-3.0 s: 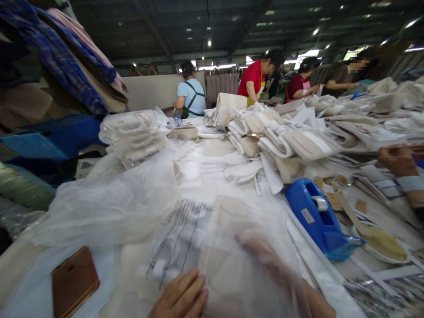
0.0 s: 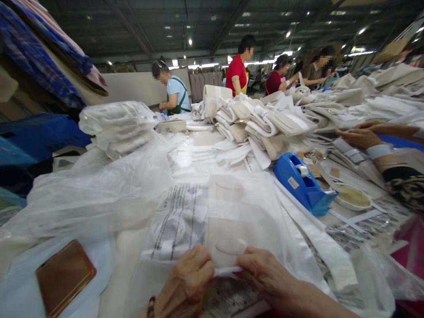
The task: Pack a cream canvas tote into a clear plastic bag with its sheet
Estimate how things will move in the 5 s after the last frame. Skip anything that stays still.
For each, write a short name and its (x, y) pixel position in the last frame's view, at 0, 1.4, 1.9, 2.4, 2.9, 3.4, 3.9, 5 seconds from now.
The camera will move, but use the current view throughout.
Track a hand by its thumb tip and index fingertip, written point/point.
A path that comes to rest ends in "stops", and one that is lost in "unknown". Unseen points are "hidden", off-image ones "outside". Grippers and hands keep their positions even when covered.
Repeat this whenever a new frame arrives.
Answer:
folded cream canvas tote: (237, 221) hidden hidden (240, 217) (233, 211) (231, 209) (232, 215) (236, 214)
right hand: (237, 270)/(245, 285) (344, 196)/(340, 201) (333, 185)/(330, 193) (334, 220)/(339, 225) (222, 252)/(224, 253) (219, 226)/(226, 228) (233, 270)/(214, 255) (231, 270)/(212, 260)

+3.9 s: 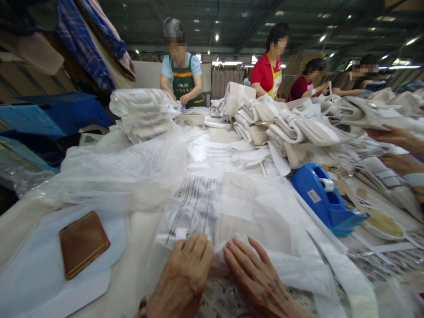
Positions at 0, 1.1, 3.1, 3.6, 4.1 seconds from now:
folded cream canvas tote: (248, 216) (251, 216) hidden hidden (245, 206)
left hand: (194, 261)/(212, 245) (153, 236)/(154, 234) unknown
right hand: (244, 273)/(225, 253) (241, 272)/(222, 257) (365, 207)/(361, 209) (364, 238)/(366, 239) unknown

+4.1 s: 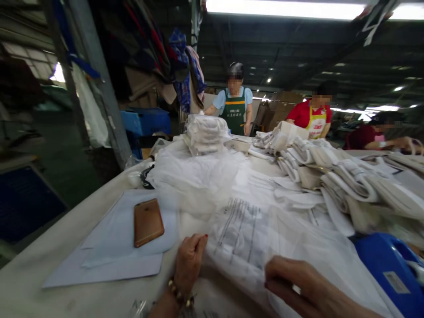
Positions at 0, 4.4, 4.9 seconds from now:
clear plastic bag with printed text: (268, 247) hidden (279, 259)
folded cream canvas tote: (305, 252) hidden (286, 268)

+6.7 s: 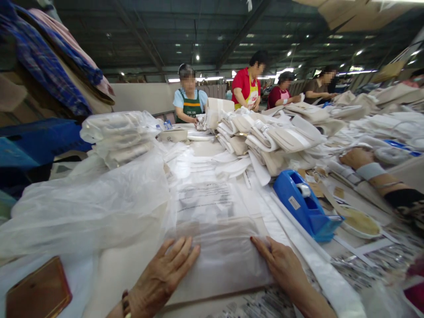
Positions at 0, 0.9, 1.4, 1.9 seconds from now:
clear plastic bag with printed text: (215, 234) (215, 220) (217, 220) (217, 234)
folded cream canvas tote: (222, 252) (225, 240) (228, 240) (226, 248)
left hand: (175, 261)/(199, 252) (204, 239)/(207, 220) (204, 239)/(208, 220) (208, 235)/(207, 219)
right hand: (253, 237)/(260, 255) (330, 203)/(333, 214) (350, 236)/(343, 243) (321, 258)/(320, 263)

